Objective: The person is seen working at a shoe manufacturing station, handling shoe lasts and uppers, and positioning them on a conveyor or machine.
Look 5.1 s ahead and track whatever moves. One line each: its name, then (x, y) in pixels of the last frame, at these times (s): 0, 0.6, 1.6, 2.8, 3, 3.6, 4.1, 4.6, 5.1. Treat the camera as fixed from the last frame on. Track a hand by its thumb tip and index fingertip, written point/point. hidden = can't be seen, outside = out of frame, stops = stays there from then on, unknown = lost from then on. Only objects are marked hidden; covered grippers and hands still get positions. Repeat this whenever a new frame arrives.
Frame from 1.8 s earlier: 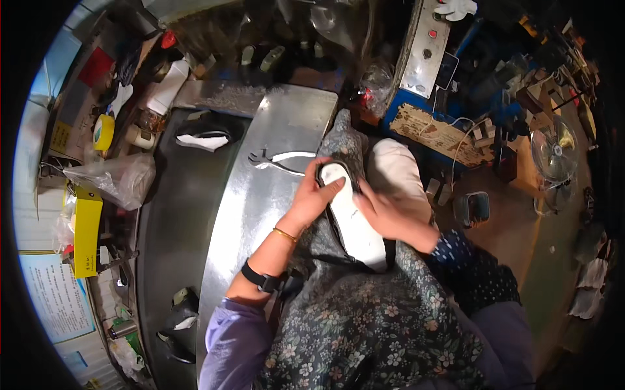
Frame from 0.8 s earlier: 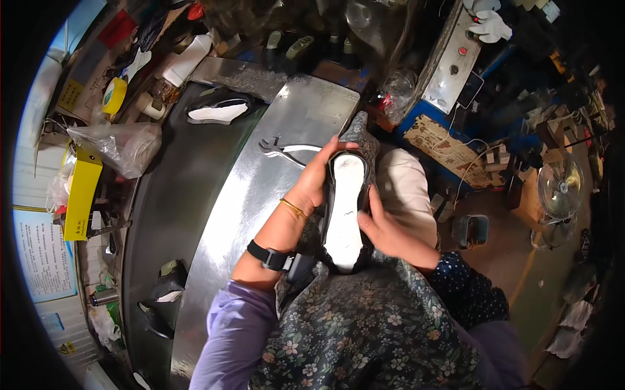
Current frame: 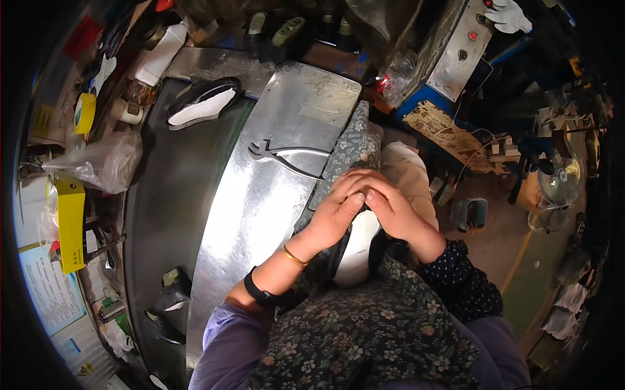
black shoe on green last with white insole: (356, 236) (359, 228) (410, 203) (294, 33) stops
black shoe on green last with white insole: (203, 103) (203, 103) (203, 103) (255, 153) (380, 203) (356, 226) (368, 210) (366, 224) (343, 212)
left hand: (365, 198)/(377, 180) (365, 194)/(367, 165) (291, 206)/(288, 188) (144, 216)/(156, 181) (322, 301)/(306, 227) (351, 201)/(336, 164) (363, 175)/(354, 144) (364, 189)/(355, 163) (332, 173)/(322, 179)
right hand: (362, 194)/(351, 191) (374, 184)/(362, 172) (482, 197)/(463, 176) (384, 181)/(381, 126) (428, 157)/(423, 128) (347, 188)/(337, 165) (397, 195)/(388, 204) (368, 202)/(377, 193) (352, 215)/(371, 185)

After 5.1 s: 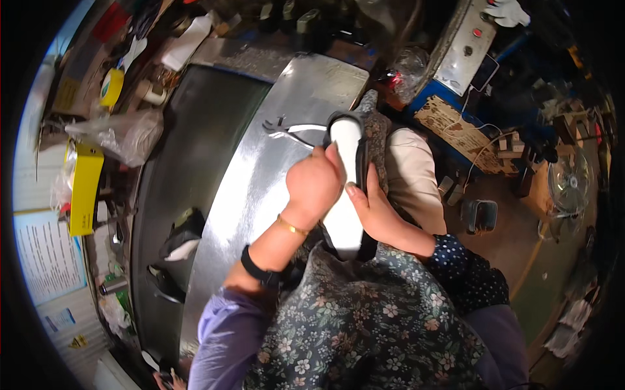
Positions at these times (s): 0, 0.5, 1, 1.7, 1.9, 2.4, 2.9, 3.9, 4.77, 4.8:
black shoe on green last with white insole: (346, 187) (360, 183) (355, 200) (353, 198) (350, 199) (351, 202) (409, 229) (333, 33) stops
black shoe on green last with white insole: (183, 235) (183, 235) (183, 235) (183, 235) (183, 235) (183, 235) (183, 235) (177, 195) (367, 208) (369, 209)
left hand: (336, 145)/(328, 155) (337, 162)/(336, 148) (360, 139)/(367, 144) (356, 163)/(358, 144) (355, 159)/(357, 139) (367, 182)/(360, 137) (364, 205)/(368, 187) (186, 200)/(172, 211) (365, 174)/(347, 132) (364, 174)/(348, 133)
right hand: (353, 186)/(373, 163) (365, 192)/(377, 164) (365, 126)/(346, 127) (367, 147)/(349, 140) (364, 146)/(348, 135) (362, 156)/(354, 136) (472, 220)/(457, 212) (427, 150)/(424, 146) (364, 162)/(362, 140) (367, 167)/(365, 145)

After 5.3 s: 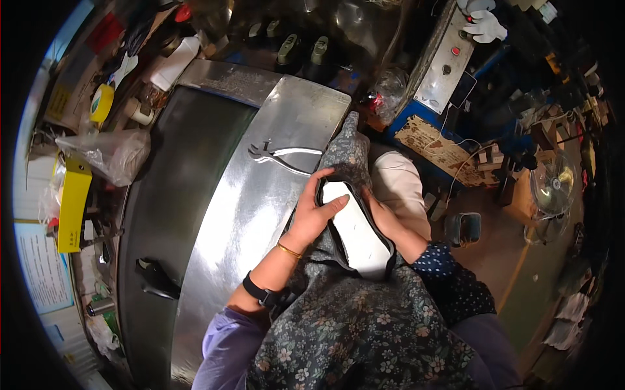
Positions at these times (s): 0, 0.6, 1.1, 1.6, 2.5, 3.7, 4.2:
black shoe on green last with white insole: (355, 227) (360, 224) (337, 216) (341, 218) (339, 209) (415, 267) (400, 118)
left hand: (348, 198)/(335, 169) (350, 193)/(341, 167) (324, 180)/(312, 187) (315, 179)/(326, 163) (341, 180)/(346, 165) (411, 240)/(413, 206) (270, 204)/(269, 197)
right hand: (364, 187)/(354, 191) (375, 222)/(370, 209) (341, 209)/(350, 187) (355, 221)/(364, 187) (349, 171)/(335, 169) (420, 231)/(405, 215) (436, 140)/(426, 121)

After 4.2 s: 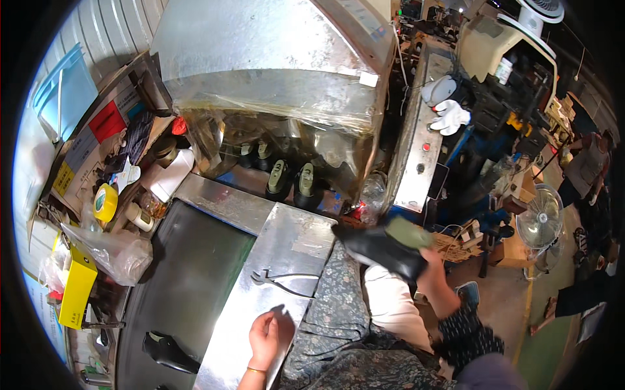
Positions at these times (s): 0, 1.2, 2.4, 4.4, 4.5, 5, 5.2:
black shoe on green last with white insole: (386, 249) hidden (311, 179) stops
black shoe on green last with white insole: (170, 352) hidden (246, 299) (358, 340) (357, 339) (330, 336) (333, 335)
left hand: (276, 321)/(275, 315) (353, 324)/(362, 316) (238, 328)/(255, 322) (343, 308)/(334, 291) (338, 306)/(334, 286) (321, 309)/(308, 305) (314, 320)/(310, 309)
right hand: (420, 251)/(410, 234) (389, 323)/(394, 307) (372, 298)/(372, 271) (359, 316)/(352, 319) (363, 325)/(359, 315) (341, 325)/(349, 306) (345, 321)/(348, 302)

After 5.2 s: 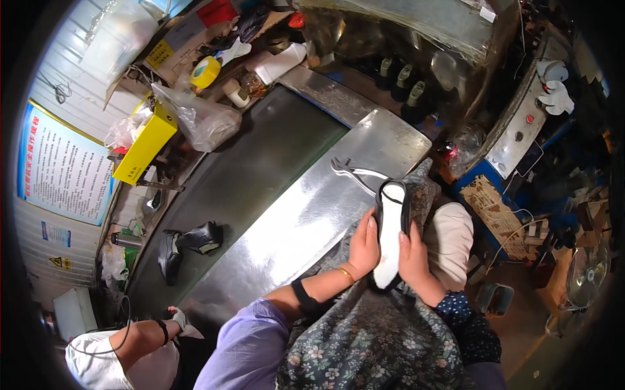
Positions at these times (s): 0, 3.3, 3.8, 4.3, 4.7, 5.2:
black shoe on green last with white insole: (390, 233) hidden hidden hidden hidden (610, 164)
left hand: (373, 223)/(373, 213) (302, 236)/(280, 231) (304, 243)/(282, 237) (306, 248)/(284, 241) (304, 249)/(283, 241) (298, 249)/(278, 243)

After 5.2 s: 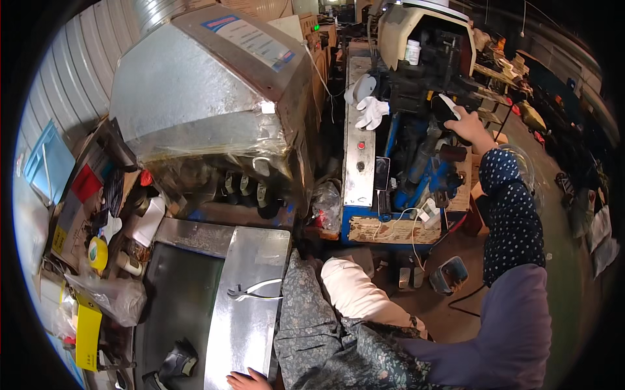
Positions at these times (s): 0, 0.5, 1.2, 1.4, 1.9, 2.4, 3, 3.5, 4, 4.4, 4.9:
black shoe on green last with white insole: (446, 110) (444, 127) (295, 346) (252, 286) (200, 210) stops
black shoe on green last with white insole: (177, 363) (177, 363) (177, 363) (177, 363) (180, 346) (190, 325) (300, 335) (306, 332) (320, 334) (319, 331) (295, 325)
left hand: (251, 370)/(234, 374) (265, 332)/(259, 324) (271, 347)/(267, 337) (214, 378)/(212, 375) (191, 345)/(187, 357) (199, 341)/(203, 331) (271, 303)/(280, 288) (295, 310)/(284, 295) (308, 316)/(295, 302) (306, 309)/(295, 297) (275, 304)/(284, 310)
right hand: (449, 126)/(459, 107) (444, 166)/(458, 135) (304, 314)/(296, 315) (268, 255)/(263, 262) (268, 279)/(263, 276) (329, 280)/(324, 279) (294, 313)/(285, 299) (314, 316)/(305, 304) (320, 310)/(325, 318) (331, 320)/(328, 308) (303, 320)/(312, 303)

